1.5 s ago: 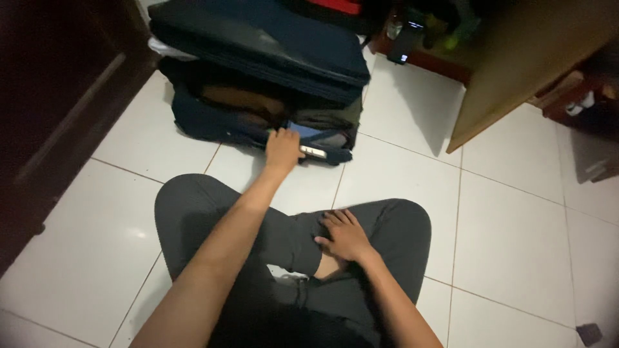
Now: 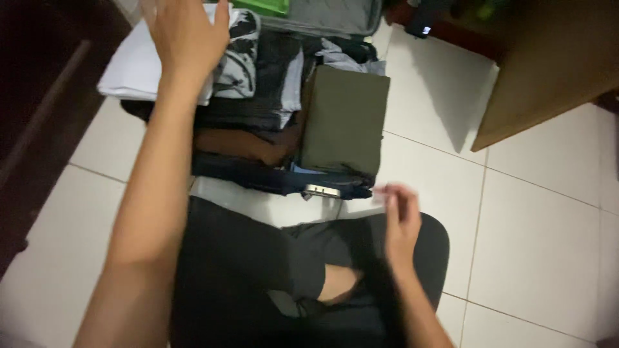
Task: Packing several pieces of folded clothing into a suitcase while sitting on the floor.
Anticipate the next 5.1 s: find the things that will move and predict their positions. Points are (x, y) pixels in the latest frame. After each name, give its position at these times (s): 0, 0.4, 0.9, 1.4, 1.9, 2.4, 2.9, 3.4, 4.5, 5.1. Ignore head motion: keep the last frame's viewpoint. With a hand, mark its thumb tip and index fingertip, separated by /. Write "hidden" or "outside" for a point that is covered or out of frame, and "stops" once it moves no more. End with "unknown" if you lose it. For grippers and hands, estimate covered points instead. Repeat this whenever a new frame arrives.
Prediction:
white folded garment: (145, 63) (192, 43) (223, 25) (450, 228) (486, 269) (510, 287) (510, 287) (510, 287) hidden hidden
olive folded garment: (345, 121) (345, 121) (345, 121) (345, 121) (345, 121) (363, 133) (380, 125) (486, 223) (493, 270) (493, 270)
right hand: (391, 196)/(389, 186) (352, 125)/(383, 106) (355, 120)/(376, 96) (463, 232)/(457, 219) (488, 262)/(517, 262) (365, 137)/(381, 133) (381, 143)/(394, 132) (504, 249)/(514, 221) (345, 149)/(369, 137) (363, 131)/(358, 128)

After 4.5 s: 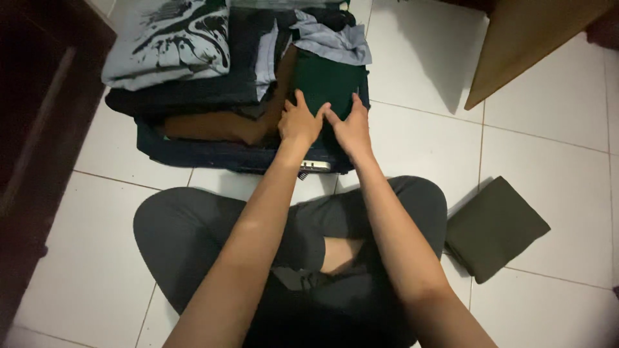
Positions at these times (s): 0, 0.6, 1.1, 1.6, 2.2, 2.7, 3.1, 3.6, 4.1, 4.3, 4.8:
dark green folded garment: (327, 89) (329, 82) (368, 171) (385, 194) (437, 217) (430, 218) (422, 225) (422, 228) (431, 241) (444, 247) (549, 329)
left hand: (327, 104)/(293, 87) (303, 110)/(291, 97) (315, 146)/(318, 135) (365, 191)/(359, 143) (423, 195)/(422, 170) (402, 208)/(388, 189) (395, 211)/(382, 200) (398, 225)/(387, 236) (409, 226)/(398, 216) (428, 219)/(402, 209) (562, 284)/(558, 272)
right hand: (328, 109)/(353, 93) (344, 87)/(339, 83) (393, 202)/(396, 175) (428, 209)/(415, 204) (464, 251)/(458, 232) (465, 215)/(481, 205) (401, 162)/(407, 155) (395, 156)/(406, 157) (468, 243)/(465, 237) (487, 259)/(477, 233) outside/(586, 325)

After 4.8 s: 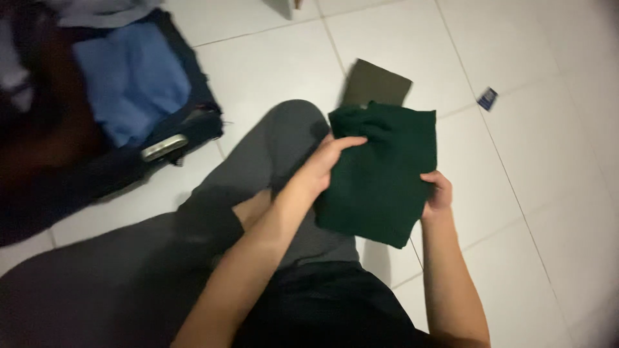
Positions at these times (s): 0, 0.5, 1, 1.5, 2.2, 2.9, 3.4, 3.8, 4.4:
dark green folded garment: (379, 174) (402, 190) (416, 188) (294, 206) (251, 222) (253, 211) (355, 184) (401, 208) (356, 221)
left hand: (362, 138)/(367, 129) (379, 161)/(366, 161) (373, 166)/(378, 168) (213, 182)/(231, 180) (247, 190)/(248, 185) (248, 172)/(233, 164) (353, 143)/(348, 111) (239, 108)/(237, 95) (135, 116)/(105, 76)
right hand: (423, 174)/(407, 155) (410, 228)/(421, 224) (423, 210)/(425, 203) (349, 252)/(330, 243) (272, 177)/(273, 171) (276, 179)/(304, 160) (384, 170)/(384, 151) (419, 192)/(418, 199) (180, 78)/(181, 66)

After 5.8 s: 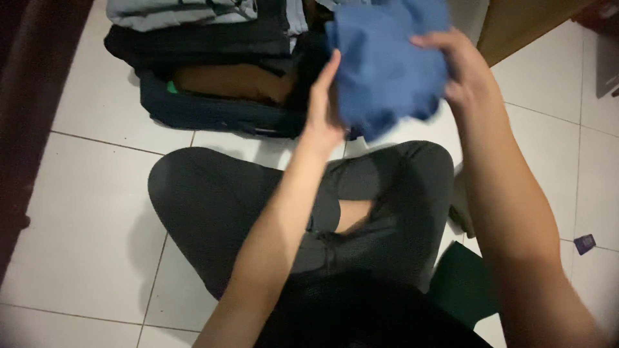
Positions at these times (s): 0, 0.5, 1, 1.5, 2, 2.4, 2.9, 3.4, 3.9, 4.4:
blue satin garment: (389, 66) (432, 202) (444, 205) (452, 208) (436, 214) (437, 214) (441, 209) (448, 164) (446, 169) (433, 189)
left hand: (338, 61)/(353, 57) (414, 173)/(406, 165) (388, 177)/(393, 168) (399, 160)/(408, 165) (390, 171)/(392, 158) (390, 238)/(415, 233) (385, 230)/(414, 222) (407, 159)/(399, 175) (397, 153)/(387, 166) (400, 177)/(388, 173)
right hand: (418, 49)/(411, 39) (431, 243)/(447, 204) (440, 199)/(471, 171) (386, 277)/(378, 235) (445, 244)/(433, 228) (451, 249)/(429, 231) (451, 255)/(436, 227) (460, 173)/(450, 177) (414, 152)/(416, 119) (430, 178)/(431, 178)

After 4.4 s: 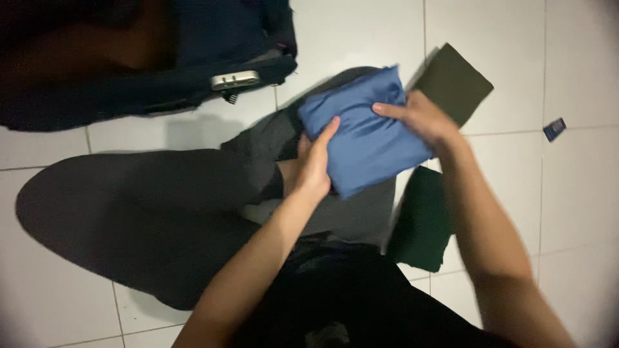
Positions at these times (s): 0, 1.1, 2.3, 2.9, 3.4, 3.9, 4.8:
blue satin garment: (366, 130) (470, 210) (461, 250) (438, 236) stops
grey Puma print shirt: hidden hidden hidden outside outside (359, 109) (454, 105)
left hand: (336, 120)/(329, 116) (490, 184)/(490, 144) (374, 158)/(385, 137) outside outside (334, 173)/(369, 160) (144, 50)/outside
right hand: (372, 112)/(379, 111) (456, 229)/(433, 211) (435, 217)/(468, 206) (215, 77)/(203, 46) (254, 96)/(240, 87) (391, 132)/(382, 124) (438, 121)/(476, 121)

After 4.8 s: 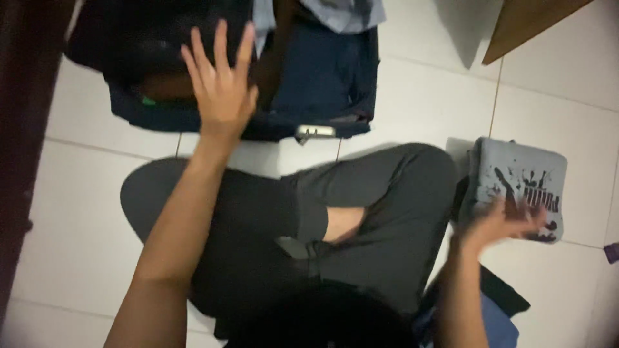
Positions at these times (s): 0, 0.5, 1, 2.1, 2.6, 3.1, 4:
grey Puma print shirt: (517, 189) (524, 204) stops
black folded clothes bundle: (160, 37) (170, 31) (180, 25) (165, 18) (167, 122) (169, 215) (126, 203)
brown printed shirt: (193, 87) (193, 87) (256, 65) (225, 48) (462, 76) (334, 143) (212, 207)
right hand: (496, 200)/(539, 210) (304, 56)/(288, 48) (291, 24)/(257, 22) outside (546, 114)/(542, 64) unknown

